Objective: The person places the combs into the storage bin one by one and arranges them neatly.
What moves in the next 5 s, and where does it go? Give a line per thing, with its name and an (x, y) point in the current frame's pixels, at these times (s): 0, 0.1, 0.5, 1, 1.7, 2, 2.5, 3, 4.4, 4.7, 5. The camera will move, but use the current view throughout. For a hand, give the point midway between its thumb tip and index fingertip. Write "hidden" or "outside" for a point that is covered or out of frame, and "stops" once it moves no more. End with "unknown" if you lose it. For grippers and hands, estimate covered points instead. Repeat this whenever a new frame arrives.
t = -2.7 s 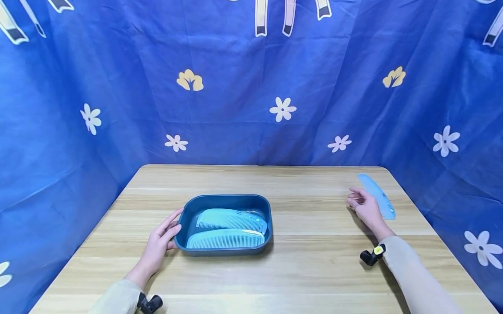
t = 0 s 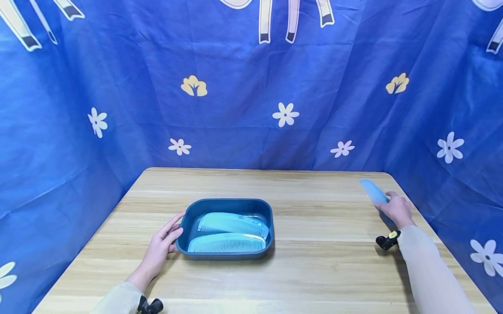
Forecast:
light blue plastic comb: (380, 200) (380, 200) (379, 201) (377, 200) (374, 199) (371, 199) (366, 198) (360, 197) (347, 197) (342, 197) (338, 198)
right hand: (370, 199) (370, 199) (373, 198) (372, 195) (369, 193) (366, 192) (362, 191) (355, 191) (341, 191) (337, 192) (333, 193)

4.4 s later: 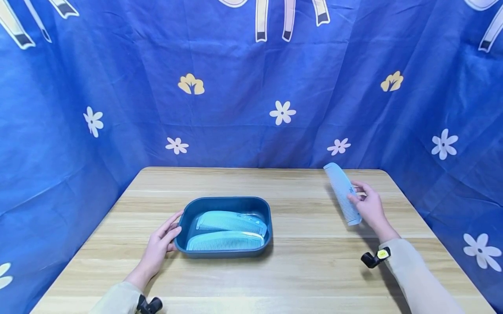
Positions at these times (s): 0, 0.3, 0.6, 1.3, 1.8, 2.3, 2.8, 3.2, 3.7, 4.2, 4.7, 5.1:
light blue plastic comb: (343, 194) (339, 194) (335, 195) (324, 195) (313, 198) (296, 202) (278, 202) (262, 204) (246, 205) (235, 210) (229, 219) (224, 228)
right hand: (338, 188) (334, 189) (330, 191) (322, 192) (308, 194) (291, 198) (273, 198) (257, 199) (240, 200) (228, 204) (220, 215) (216, 224)

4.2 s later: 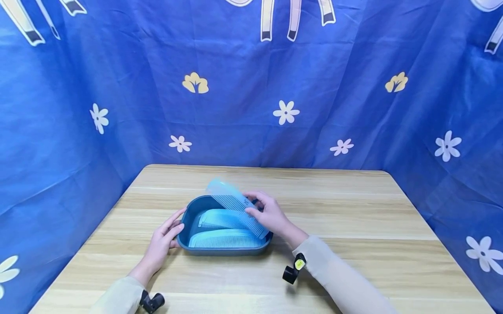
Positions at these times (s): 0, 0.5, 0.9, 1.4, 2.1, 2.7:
light blue plastic comb: (238, 208) (231, 217) (227, 226) (226, 234) stops
right hand: (231, 202) (222, 212) (219, 221) (217, 227) (223, 217) (224, 217)

